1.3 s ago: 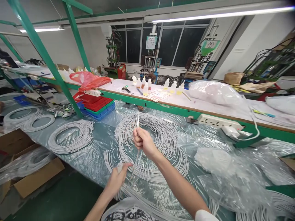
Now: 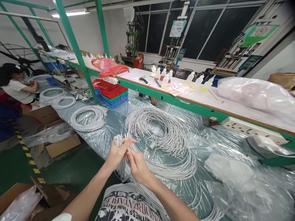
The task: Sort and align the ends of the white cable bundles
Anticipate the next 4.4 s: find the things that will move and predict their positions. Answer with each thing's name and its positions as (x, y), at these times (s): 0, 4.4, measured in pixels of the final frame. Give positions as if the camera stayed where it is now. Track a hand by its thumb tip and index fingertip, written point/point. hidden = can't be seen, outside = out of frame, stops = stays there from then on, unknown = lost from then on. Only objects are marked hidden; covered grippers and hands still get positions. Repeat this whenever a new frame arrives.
long white cable bundle: (127, 174) (169, 188)
left hand: (131, 138)/(134, 141) (113, 135)/(113, 139)

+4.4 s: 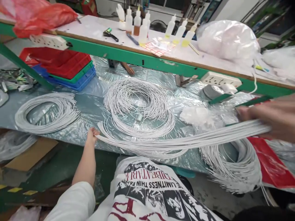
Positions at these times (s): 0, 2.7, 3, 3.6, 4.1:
long white cable bundle: (161, 146) (148, 150) stops
left hand: (95, 123)/(97, 127) (122, 157)/(116, 161) (112, 154)/(108, 158) (123, 143)/(123, 146) (124, 142)/(124, 145)

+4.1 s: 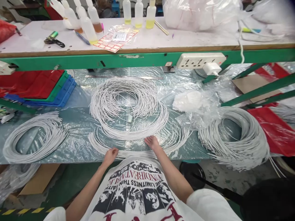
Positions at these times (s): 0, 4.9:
left hand: (117, 150)/(118, 152) (111, 90)/(111, 93)
right hand: (151, 134)/(148, 135) (112, 99)/(112, 98)

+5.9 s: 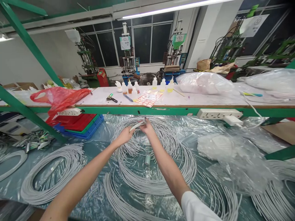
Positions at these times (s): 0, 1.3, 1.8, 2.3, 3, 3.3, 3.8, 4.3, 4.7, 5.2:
right hand: (144, 116)/(141, 120) (165, 127)/(160, 130) outside unknown

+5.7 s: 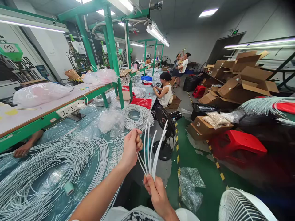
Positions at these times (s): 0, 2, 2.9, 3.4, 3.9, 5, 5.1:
small white cable bundle: (150, 170) (167, 154) (157, 158) (148, 157) (148, 158) (159, 169) (156, 167)
left hand: (138, 126)/(140, 133) (170, 148)/(169, 150) (160, 144)/(157, 148) (147, 118)/(144, 122) (151, 123)/(148, 130) (144, 127)/(145, 136) (149, 128)/(151, 136)
right hand: (148, 174)/(144, 184) (170, 154)/(161, 162) (162, 150)/(157, 163) (150, 162)/(148, 174) (148, 164)/(146, 175) (164, 163)/(160, 174) (158, 167)/(155, 180)

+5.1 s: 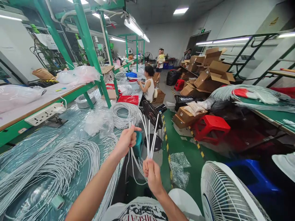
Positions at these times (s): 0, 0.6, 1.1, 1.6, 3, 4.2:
small white cable bundle: (147, 158) (143, 159) (141, 158) (146, 155) (155, 147) (151, 148)
left hand: (137, 123)/(140, 130) (124, 116)/(139, 123) (129, 117)/(129, 128) (128, 119)/(128, 130) (157, 138)/(154, 148) (153, 140)/(145, 149)
right hand: (149, 157)/(147, 170) (143, 165)/(144, 177) (144, 159)/(143, 171) (149, 151)/(146, 160) (158, 144)/(156, 154) (149, 147)/(148, 157)

